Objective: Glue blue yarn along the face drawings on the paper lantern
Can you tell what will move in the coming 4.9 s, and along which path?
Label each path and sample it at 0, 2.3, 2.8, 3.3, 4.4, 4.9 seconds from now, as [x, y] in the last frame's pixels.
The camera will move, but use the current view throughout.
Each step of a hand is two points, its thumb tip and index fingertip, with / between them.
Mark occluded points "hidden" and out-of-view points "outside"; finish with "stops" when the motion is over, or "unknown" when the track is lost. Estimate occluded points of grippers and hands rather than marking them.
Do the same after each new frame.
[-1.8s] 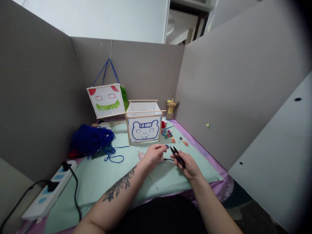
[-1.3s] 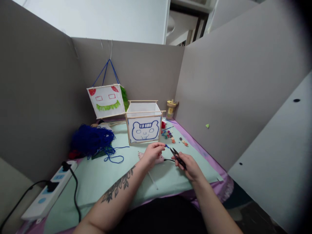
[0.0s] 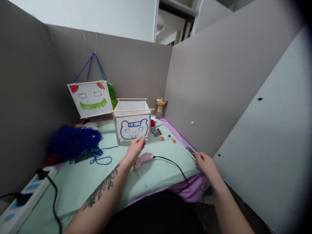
black thread snips: [192, 153] hidden hidden hidden [142, 138] [138, 153]
left hand: [145, 137]/[145, 145] [144, 135]/[142, 142] [144, 135]/[142, 142] [140, 133]/[138, 140] [120, 143]/[122, 144] [126, 148]/[127, 147]

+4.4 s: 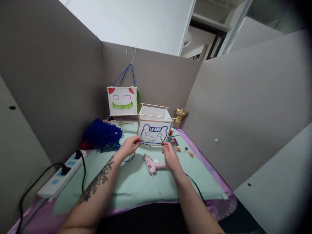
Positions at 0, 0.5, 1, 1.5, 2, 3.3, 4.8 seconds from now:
black thread snips: [162, 142] [157, 156] [155, 153] [154, 153] [166, 151] [168, 158] [168, 158]
left hand: [141, 143]/[142, 144] [146, 148]/[146, 148] [146, 149]/[147, 149] [147, 149]/[147, 148] [130, 145]/[130, 145] [156, 155]/[150, 151] [149, 144]/[145, 142]
right hand: [163, 145]/[160, 145] [155, 156]/[155, 154] [153, 154]/[153, 153] [151, 154]/[151, 154] [165, 153]/[165, 153] [154, 154]/[154, 154] [158, 131]/[159, 133]

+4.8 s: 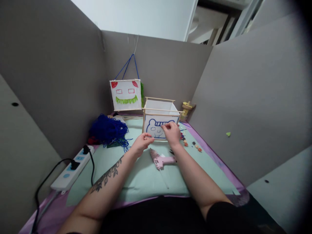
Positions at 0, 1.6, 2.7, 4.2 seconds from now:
black thread snips: [173, 153] [173, 153] [180, 131] [178, 134]
left hand: [155, 139]/[151, 137] [155, 139]/[150, 138] [163, 128]/[163, 129] [161, 133]/[160, 135]
right hand: [164, 125]/[165, 127] [183, 132]/[184, 133] [176, 130]/[173, 135] [174, 135]/[175, 139]

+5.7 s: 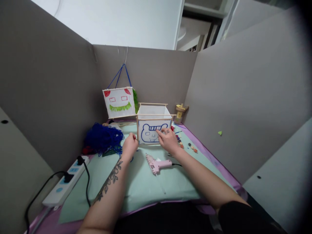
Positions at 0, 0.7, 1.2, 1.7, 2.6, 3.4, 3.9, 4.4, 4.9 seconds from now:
right hand: [159, 137]/[156, 131] [159, 136]/[157, 129] [158, 137]/[156, 131] [157, 134]/[154, 131] [155, 139]/[154, 139] [155, 140]/[155, 139] [154, 139]/[156, 136] [155, 139]/[155, 136] [155, 137]/[156, 133]

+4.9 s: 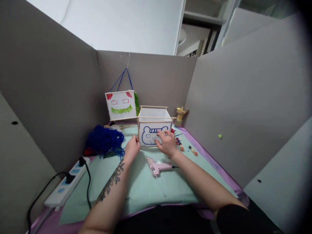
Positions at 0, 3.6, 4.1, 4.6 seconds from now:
bundle of blue yarn: [105, 140] [128, 139] [128, 138] hidden
left hand: [137, 143]/[138, 142] [134, 143]/[132, 141] [128, 138]/[128, 136] unknown
right hand: [156, 140]/[156, 135] [205, 164]/[204, 166] [208, 166]/[209, 168] [207, 164]/[208, 167]

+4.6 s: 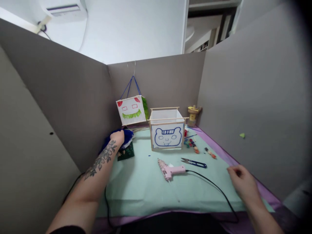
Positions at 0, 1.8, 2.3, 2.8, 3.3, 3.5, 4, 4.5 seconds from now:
pink hot glue gun: [169, 171] [215, 155] [176, 171] stops
right hand: [228, 168]/[230, 171] [211, 166]/[205, 162] [186, 176]/[177, 166] [184, 176]/[180, 169] stops

